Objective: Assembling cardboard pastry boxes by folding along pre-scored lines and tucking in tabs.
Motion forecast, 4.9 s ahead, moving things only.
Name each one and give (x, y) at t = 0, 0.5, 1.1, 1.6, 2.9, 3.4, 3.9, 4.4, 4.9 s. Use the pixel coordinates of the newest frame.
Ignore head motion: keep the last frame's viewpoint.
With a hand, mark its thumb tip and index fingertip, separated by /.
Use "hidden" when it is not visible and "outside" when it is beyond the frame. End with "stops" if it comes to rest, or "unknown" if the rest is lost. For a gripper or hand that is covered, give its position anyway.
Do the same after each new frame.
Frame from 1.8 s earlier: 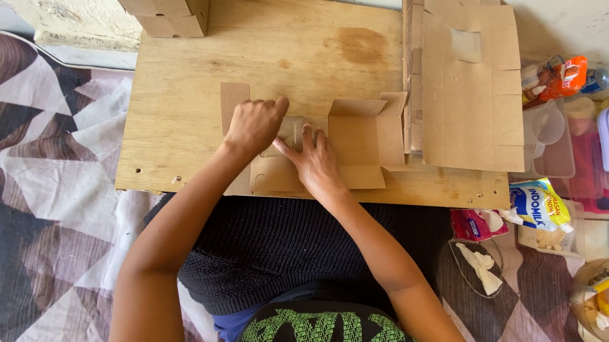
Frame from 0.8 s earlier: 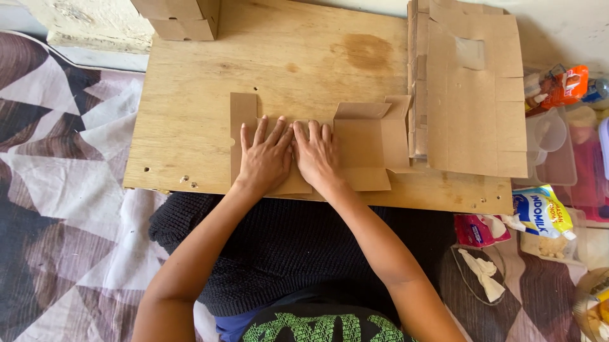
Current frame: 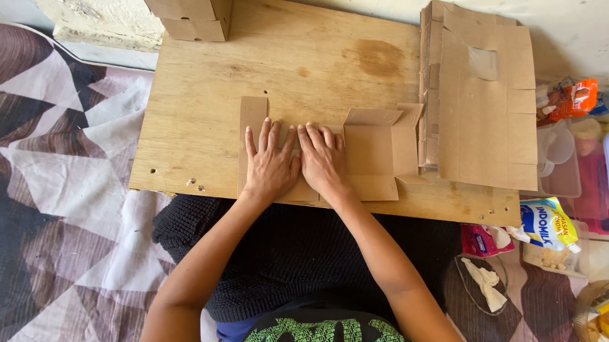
brown cardboard pastry box blank with creased flaps: (332, 163) (331, 154) (332, 151) (334, 148) (335, 151) (333, 150) (333, 148) (335, 146) (328, 140)
left hand: (297, 157)/(292, 129) (298, 150)/(293, 122) (282, 188)/(291, 166) (292, 171)/(302, 163) (296, 143)/(298, 121) (298, 141)/(299, 119) (295, 148)/(299, 121) (288, 136)/(293, 110) (220, 98)/(219, 84)
right hand: (300, 150)/(298, 127) (303, 140)/(297, 120) (295, 137)/(297, 116) (303, 132)/(298, 118) (304, 145)/(303, 125) (304, 154)/(304, 126) (300, 155)/(304, 127) (291, 141)/(295, 117) (288, 147)/(286, 122)

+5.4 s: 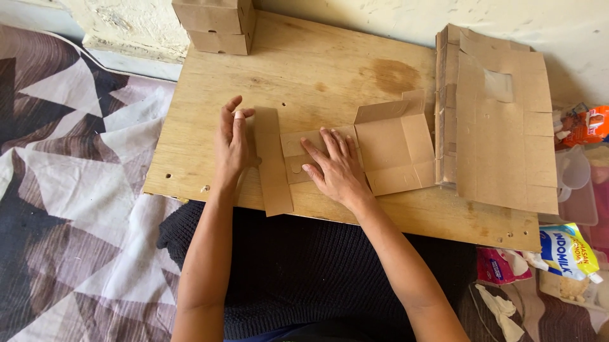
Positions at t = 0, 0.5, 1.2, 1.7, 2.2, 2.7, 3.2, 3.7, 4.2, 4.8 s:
brown cardboard pastry box blank with creased flaps: (345, 158) (346, 157) (346, 156) (346, 156) (344, 153) (327, 136) (338, 126) (336, 129) (336, 117) (334, 116)
left hand: (240, 114)/(243, 97) (236, 116)/(243, 99) (260, 141)/(273, 135) (272, 149)/(270, 144) (263, 155)/(271, 151) (244, 145)/(248, 136) (312, 184)/(312, 177) (317, 181)/(325, 171) (321, 191)/(333, 131) (348, 173)/(351, 137)
right hand: (304, 165)/(301, 140) (304, 165)/(302, 139) (303, 166)/(301, 139) (304, 165)/(301, 140) (307, 163)/(301, 146) (292, 152)/(287, 136) (332, 150)/(341, 112) (335, 152)/(334, 115) (338, 156)/(355, 114) (347, 153)/(354, 112)

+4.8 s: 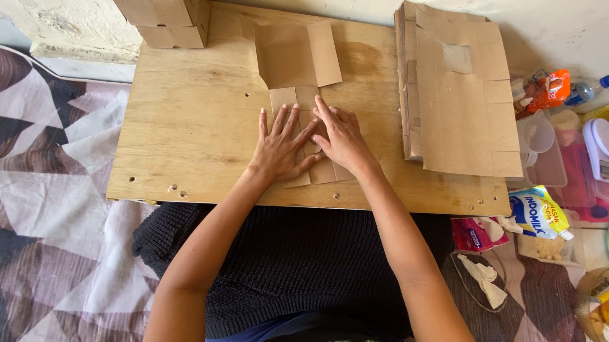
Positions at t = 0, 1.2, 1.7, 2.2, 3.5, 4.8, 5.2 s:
left hand: (318, 158)/(317, 122) (326, 149)/(318, 119) (326, 149)/(319, 118) (329, 148)/(320, 120) (330, 157)/(322, 122) stops
right hand: (316, 139)/(317, 96) (372, 151)/(380, 133) (367, 141)/(373, 123) (329, 175)/(327, 165) (339, 179)/(334, 158) (335, 161)/(326, 132) (332, 152)/(321, 119)

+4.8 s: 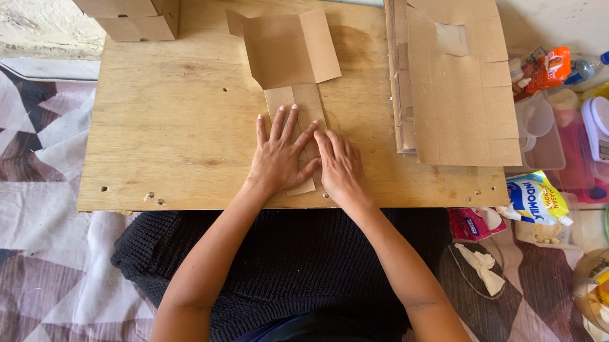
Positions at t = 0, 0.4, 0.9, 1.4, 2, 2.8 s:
right hand: (326, 161)/(316, 132) (323, 151)/(310, 118) (324, 147)/(316, 121) (339, 183)/(326, 153) (325, 173)/(328, 142) (329, 170)/(325, 140)

